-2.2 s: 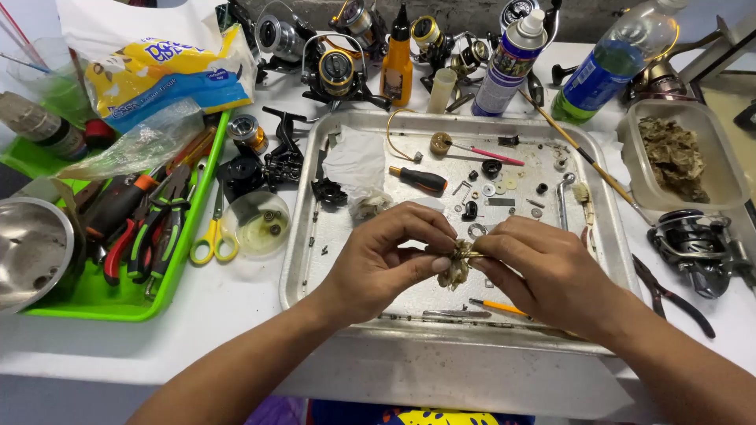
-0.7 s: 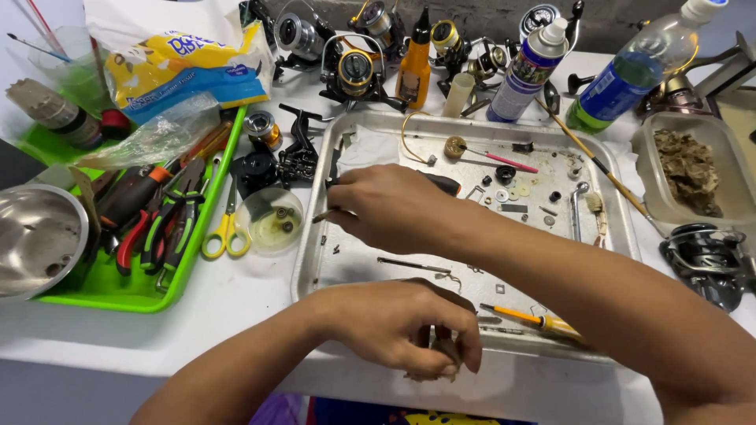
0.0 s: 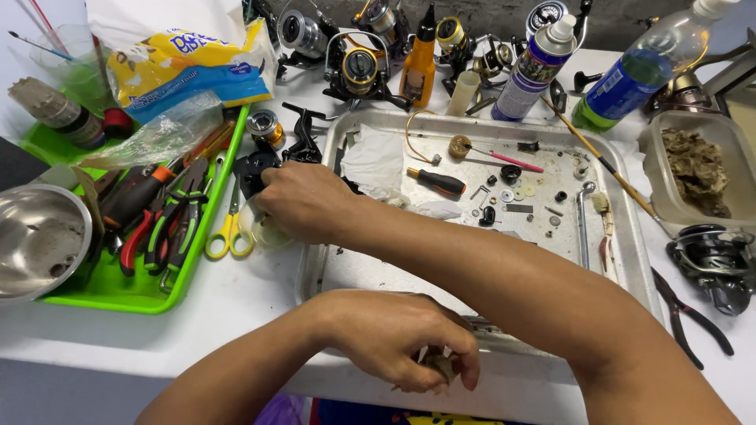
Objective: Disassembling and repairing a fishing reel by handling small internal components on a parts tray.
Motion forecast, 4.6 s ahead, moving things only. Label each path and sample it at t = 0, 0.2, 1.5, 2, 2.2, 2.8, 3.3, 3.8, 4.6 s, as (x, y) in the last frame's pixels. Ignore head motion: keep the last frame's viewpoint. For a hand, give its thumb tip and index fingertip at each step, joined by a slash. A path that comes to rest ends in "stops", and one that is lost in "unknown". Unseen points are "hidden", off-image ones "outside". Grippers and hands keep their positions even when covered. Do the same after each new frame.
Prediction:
small greasy brown wiping rag: (436, 366) (427, 369) (385, 200) (382, 199) (384, 205) (403, 183) (442, 193) (442, 202) (442, 218)
thin metal reel shaft: (417, 266) (417, 266) (417, 266) (417, 266) (417, 266) (474, 219) (443, 153) (445, 161) (415, 193)
left hand: (432, 381)/(467, 386) (441, 386)/(461, 383) (383, 186)/(387, 175) (381, 185)/(385, 176) (387, 190)/(388, 182) (384, 171)/(377, 159) (428, 216)/(418, 204) (417, 213)/(423, 191) (442, 217)/(444, 199)
right hand: (268, 216)/(271, 213) (273, 197)/(296, 195) (437, 267)/(446, 264) (422, 243)/(419, 235) (439, 270)/(448, 267) (491, 238)/(491, 243) (454, 206)/(456, 209) (459, 209)/(461, 207) (455, 215)/(447, 207)

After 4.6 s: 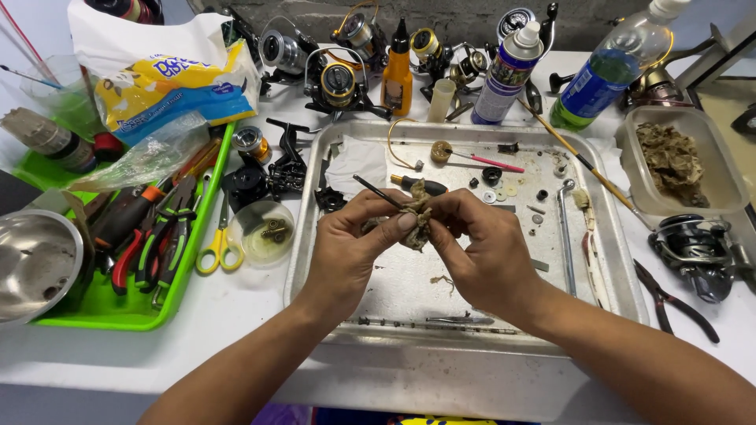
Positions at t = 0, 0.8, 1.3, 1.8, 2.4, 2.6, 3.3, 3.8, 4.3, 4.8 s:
small greasy brown wiping rag: (416, 220) (361, 205) (398, 215) (430, 260) (436, 262) (438, 261) (471, 227) (461, 255) (443, 261) (444, 269)
thin metal reel shaft: (387, 197) (423, 240) (451, 215) (427, 221) (424, 236) (416, 229) (413, 270) (410, 281) (403, 300) (403, 300)
left hand: (416, 219)/(417, 201) (346, 184)/(347, 174) (393, 206)/(394, 192) (438, 242)/(439, 221) (433, 237)/(441, 229) (426, 231)/(432, 220) (407, 280)/(389, 286) (449, 270)/(438, 233) (435, 257)/(431, 246) (438, 256)/(440, 244)
right hand: (429, 216)/(421, 209) (448, 253)/(444, 255) (475, 238)/(469, 238) (460, 248)/(455, 242) (445, 261)/(450, 235) (452, 258)/(448, 241) (486, 229)/(479, 207) (465, 267)/(454, 237) (469, 260)/(460, 242) (458, 266)/(449, 249)

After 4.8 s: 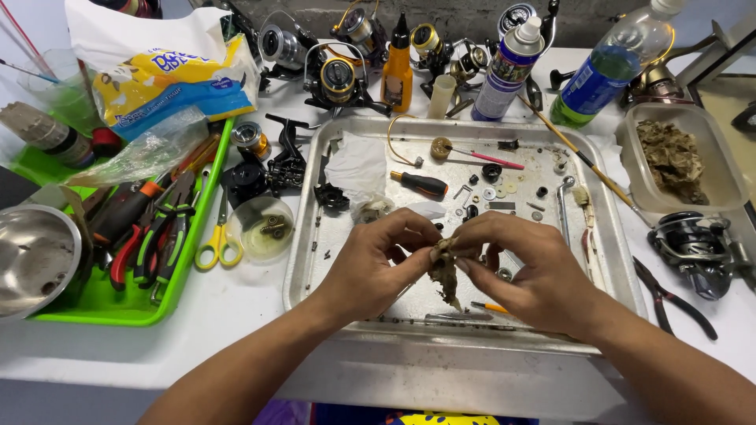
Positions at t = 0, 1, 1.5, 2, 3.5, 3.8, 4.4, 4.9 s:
small greasy brown wiping rag: (444, 267) (452, 253) (463, 255) (461, 251) (463, 241) (470, 241) (478, 256) (490, 257)
small dark metal gear: hidden hidden hidden hidden (399, 226) (427, 230) (445, 248) (454, 251)
left hand: (438, 253)/(440, 242) (447, 262)/(440, 239) (438, 260)/(435, 245) (444, 257)/(445, 245) (407, 235)/(413, 213) (418, 224)/(429, 212) (433, 244)/(445, 227) (442, 264)/(457, 236)
right hand: (457, 263)/(449, 246) (453, 273)/(448, 242) (452, 262)/(445, 244) (453, 268)/(441, 236) (458, 248)/(451, 224) (463, 251)/(464, 229) (460, 252)/(461, 250) (471, 260)/(483, 239)

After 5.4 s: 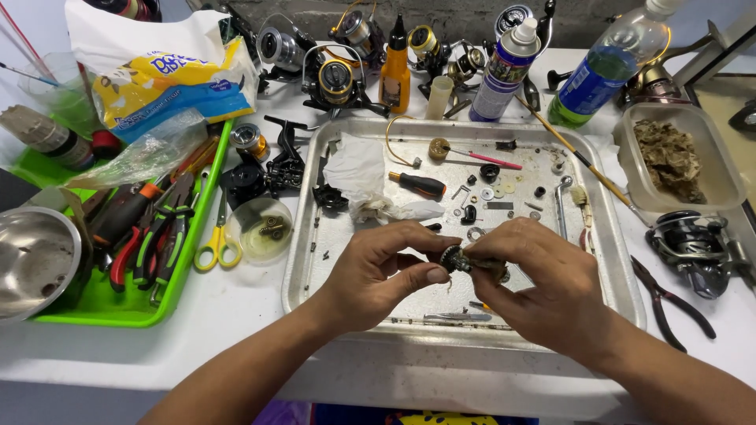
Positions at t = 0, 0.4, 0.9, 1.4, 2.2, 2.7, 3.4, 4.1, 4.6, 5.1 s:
small greasy brown wiping rag: (487, 264) (483, 273) (484, 265) (486, 273) (490, 280) (491, 282) (488, 275) (492, 276) (491, 286) hidden
small dark metal gear: (454, 259) (453, 268) (454, 259) (453, 263) (455, 277) (453, 279) (457, 274) (457, 276) (452, 284) (451, 298)
left hand: (444, 275)/(454, 245) (440, 276)/(454, 260) (440, 265)/(451, 243) (448, 283)/(453, 248) (453, 287)/(454, 264) (446, 293)/(453, 272) (444, 279)/(443, 265) (446, 291)/(449, 270) (441, 296)/(451, 276) (438, 308)/(442, 294)
right hand: (468, 261)/(471, 253) (466, 269)/(469, 262) (469, 269)/(471, 251) (466, 274)/(470, 257) (470, 285)/(469, 271) (469, 285)/(469, 270) (470, 275)/(473, 262) (469, 280)/(474, 264) (468, 282)/(468, 275) (465, 298)/(461, 289)

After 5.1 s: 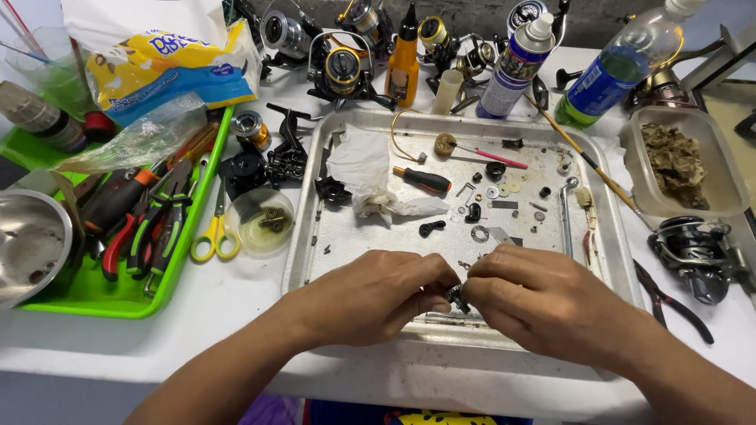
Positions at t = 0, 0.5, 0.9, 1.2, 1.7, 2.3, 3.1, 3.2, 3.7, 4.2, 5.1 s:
small greasy brown wiping rag: hidden hidden hidden hidden (464, 290) (492, 275) (480, 271) (483, 270) (488, 286) (520, 291) (679, 145)
small dark metal gear: (457, 296) (460, 296) (459, 301) (457, 308) (456, 305) (462, 280) (455, 262) (457, 263) (458, 281) (457, 280) (396, 258)
left hand: (444, 306)/(448, 292) (447, 305)/(449, 288) (446, 300)/(449, 298) (443, 305)/(446, 305) (443, 308)/(448, 302) (450, 297)/(447, 273) (452, 280)/(448, 254) (455, 280)/(449, 255) (453, 296)/(444, 275) (442, 291)/(445, 271) (403, 269)/(383, 261)
right hand: (472, 297)/(469, 288) (469, 300)/(468, 288) (479, 295)/(475, 290) (471, 302)/(467, 298) (472, 297)/(470, 291) (473, 279)/(476, 267) (480, 277)/(474, 255) (482, 276)/(475, 255) (481, 290)/(462, 286) (547, 293)/(513, 290) (685, 149)/(681, 134)

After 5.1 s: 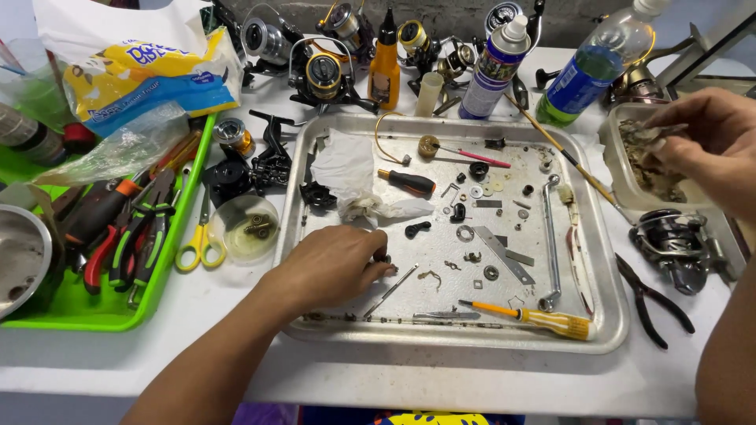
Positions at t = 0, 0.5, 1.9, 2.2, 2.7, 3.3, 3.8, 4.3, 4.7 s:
small dark metal gear: (383, 259) (384, 268) (411, 264) (411, 264) hidden hidden hidden hidden hidden
crumpled stained brown rag: hidden hidden (661, 160) (699, 148) (521, 247) (481, 248) (481, 242) (474, 257) (503, 264)
left hand: (391, 269)/(371, 263) (387, 279)/(364, 262) (393, 271)/(369, 244) (402, 249)/(380, 234) (464, 263)/(476, 203) (453, 271)/(452, 235) (447, 271)/(459, 233) (449, 265)/(449, 253) (433, 257)/(434, 259)
right hand: (659, 142)/(655, 129) (656, 158)/(667, 154) (677, 154)/(675, 153) (724, 134)/(719, 123) (552, 244)/(524, 228) (493, 248)/(475, 238) (472, 247)/(472, 229) (463, 260)/(459, 258) (486, 270)/(487, 267)

